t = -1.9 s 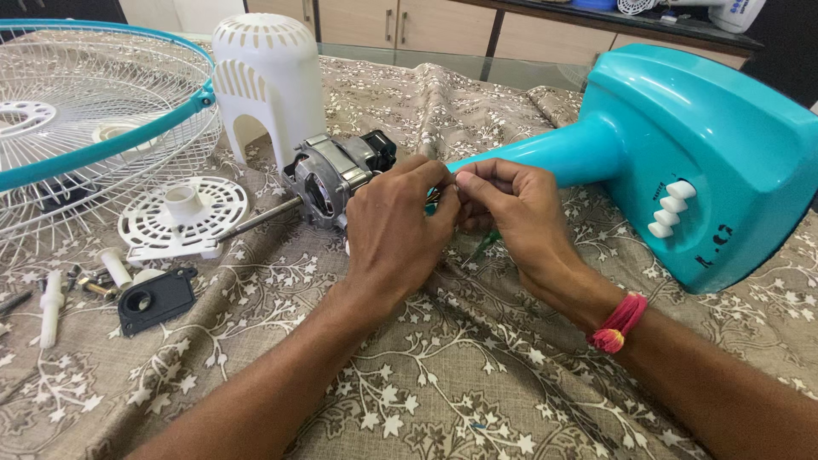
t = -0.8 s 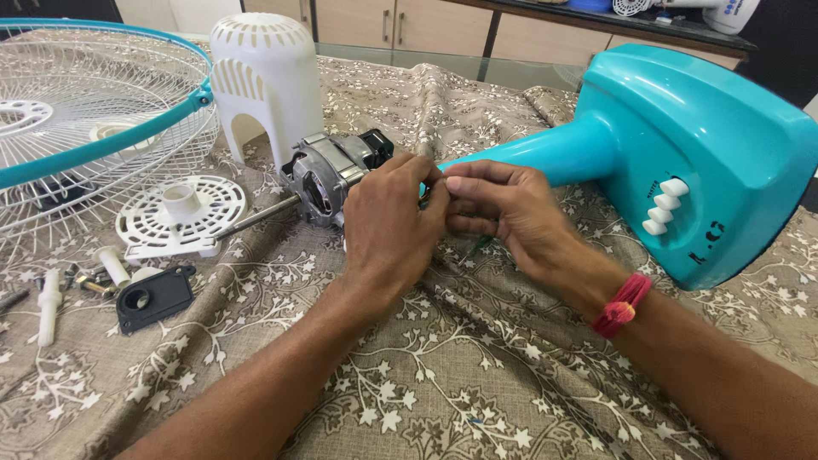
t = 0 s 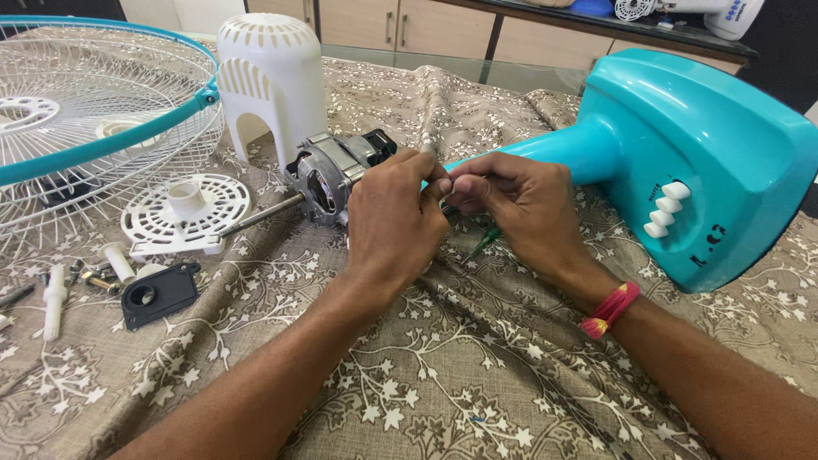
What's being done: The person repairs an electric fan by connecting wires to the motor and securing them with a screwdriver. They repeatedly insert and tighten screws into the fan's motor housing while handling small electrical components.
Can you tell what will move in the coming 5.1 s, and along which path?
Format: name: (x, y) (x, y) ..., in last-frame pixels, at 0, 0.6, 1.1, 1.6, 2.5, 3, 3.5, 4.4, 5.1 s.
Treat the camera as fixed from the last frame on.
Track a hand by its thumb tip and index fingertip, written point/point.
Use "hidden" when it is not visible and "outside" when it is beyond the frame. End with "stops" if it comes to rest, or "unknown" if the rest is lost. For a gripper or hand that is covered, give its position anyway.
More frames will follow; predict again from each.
right hand: (462, 179)/(453, 173) (464, 186)/(458, 189) (465, 180)/(466, 181) (465, 179)/(464, 166) (459, 179)/(460, 175) (458, 182)/(449, 175) (463, 174)/(457, 171) (457, 182)/(451, 175) (458, 174)/(445, 175)

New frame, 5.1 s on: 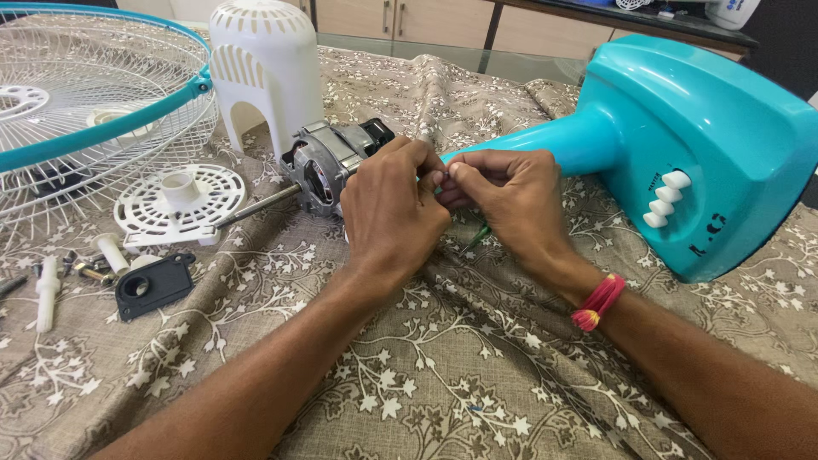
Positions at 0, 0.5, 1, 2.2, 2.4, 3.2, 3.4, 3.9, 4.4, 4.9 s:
green-handled screwdriver: (482, 234) (482, 234) (482, 234) (482, 234) (482, 234) (495, 230) (498, 230) (506, 228) (498, 189) (468, 197)
thin fan motor wires: (445, 175) (444, 176) (442, 173) (454, 200) (452, 203) (435, 207) (432, 209) (433, 200) stops
left hand: (436, 176)/(431, 179) (435, 178)/(430, 181) (436, 181)/(430, 181) (437, 202)/(440, 192) (433, 213)/(441, 199) (420, 220)/(406, 200) (420, 216)/(411, 209) (418, 222)/(412, 208) stops
right hand: (456, 163)/(442, 165) (454, 167)/(445, 167) (451, 163)/(439, 162) (461, 201)/(470, 207) (464, 201)/(465, 186) (453, 226)/(445, 223) (453, 226)/(442, 222) (510, 251)/(481, 230) (488, 198)/(472, 185) (480, 201)/(459, 200)

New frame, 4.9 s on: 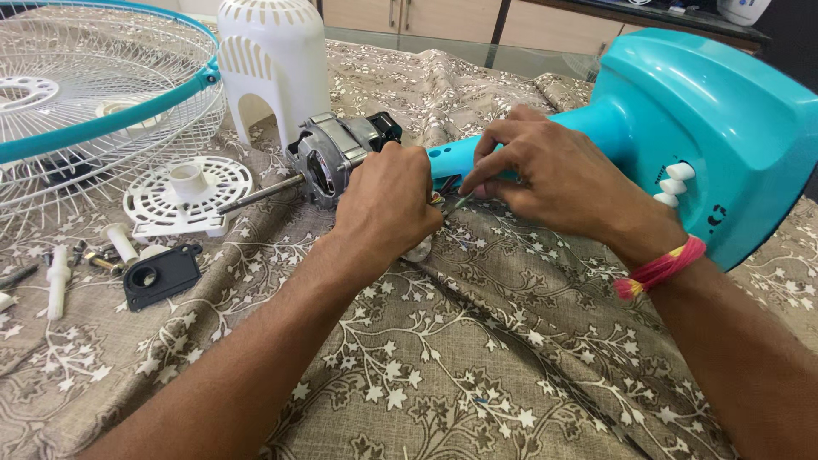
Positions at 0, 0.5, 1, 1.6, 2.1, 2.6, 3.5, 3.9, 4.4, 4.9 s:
green-handled screwdriver: (476, 190) (465, 194) (467, 188) (465, 185) (456, 177) (455, 168) (453, 152) (457, 158) (452, 154) (450, 158)
left hand: (424, 217)/(416, 201) (424, 214)/(412, 196) (428, 217)/(414, 198) (426, 221)/(411, 199) (419, 221)/(420, 201) (446, 203)/(438, 197) (442, 200)/(442, 188) stops
right hand: (487, 196)/(466, 195) (475, 195)/(463, 193) (478, 189)/(466, 186) (475, 185)/(456, 187) (461, 185)/(445, 181) (452, 182)/(423, 127) outside (362, 45)/(330, 65) unknown

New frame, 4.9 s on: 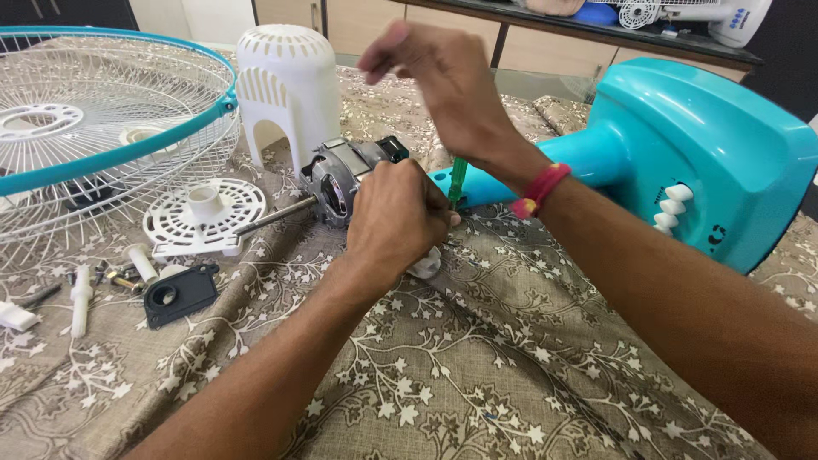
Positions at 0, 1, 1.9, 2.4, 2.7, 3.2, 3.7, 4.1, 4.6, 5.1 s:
green-handled screwdriver: (458, 179) (490, 188) (492, 218) (493, 234) stops
thin fan motor wires: hidden (450, 211) (457, 200) (467, 194) (463, 175) (461, 171) (458, 174) (455, 179) (455, 178) (463, 176)
left hand: (454, 220)/(445, 206) (433, 235)/(433, 222) (440, 194)/(434, 194) (461, 196)/(463, 175) (461, 176)/(459, 161) (457, 172)/(451, 169) (455, 172)/(448, 173) (450, 177)/(447, 179) (448, 180)/(444, 182) (457, 178)/(448, 178)
right hand: (396, 37)/(368, 71) (474, 207)/(467, 199) (476, 198)/(477, 217) (483, 185)/(477, 196) (481, 172)/(469, 183) (470, 162)/(474, 160) (464, 169)/(465, 160) (459, 175)/(461, 166) (462, 173)/(460, 164) (473, 177)/(467, 175)

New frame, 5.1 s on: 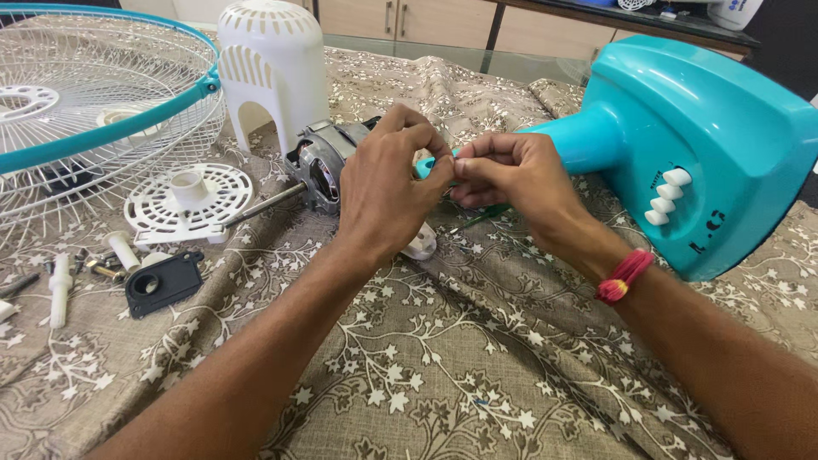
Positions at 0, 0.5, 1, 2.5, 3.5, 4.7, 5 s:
left hand: (448, 163)/(438, 163) (449, 180)/(438, 172) (448, 169)/(438, 172) (456, 171)/(446, 168) (460, 173)/(449, 174) (450, 157)/(440, 158) (448, 164)/(434, 168)
right hand: (465, 162)/(459, 160) (457, 164)/(454, 161) (459, 165)/(458, 170) (462, 159)/(462, 153) (459, 149)/(461, 157) (462, 156)/(459, 139) (462, 160)/(456, 146)

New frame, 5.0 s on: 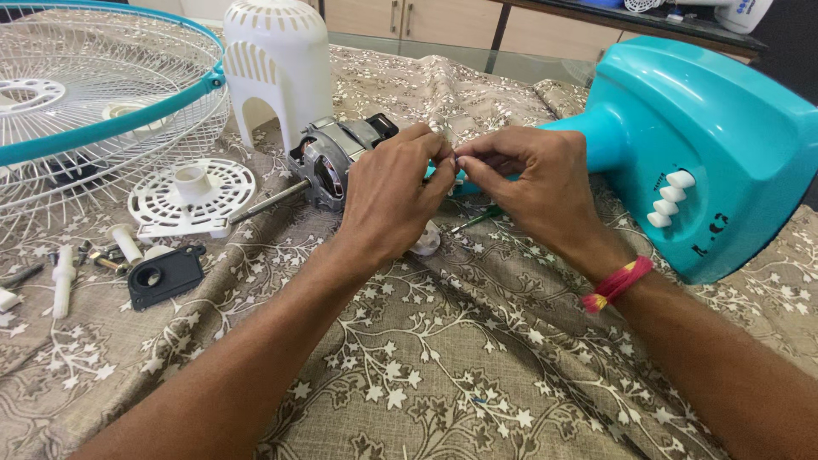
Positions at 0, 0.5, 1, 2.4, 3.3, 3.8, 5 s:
right hand: (467, 158)/(462, 145) (467, 161)/(459, 150) (468, 162)/(461, 155) (462, 157)/(450, 154) (473, 152)/(469, 150) (475, 151)/(476, 134) (474, 153)/(476, 137)

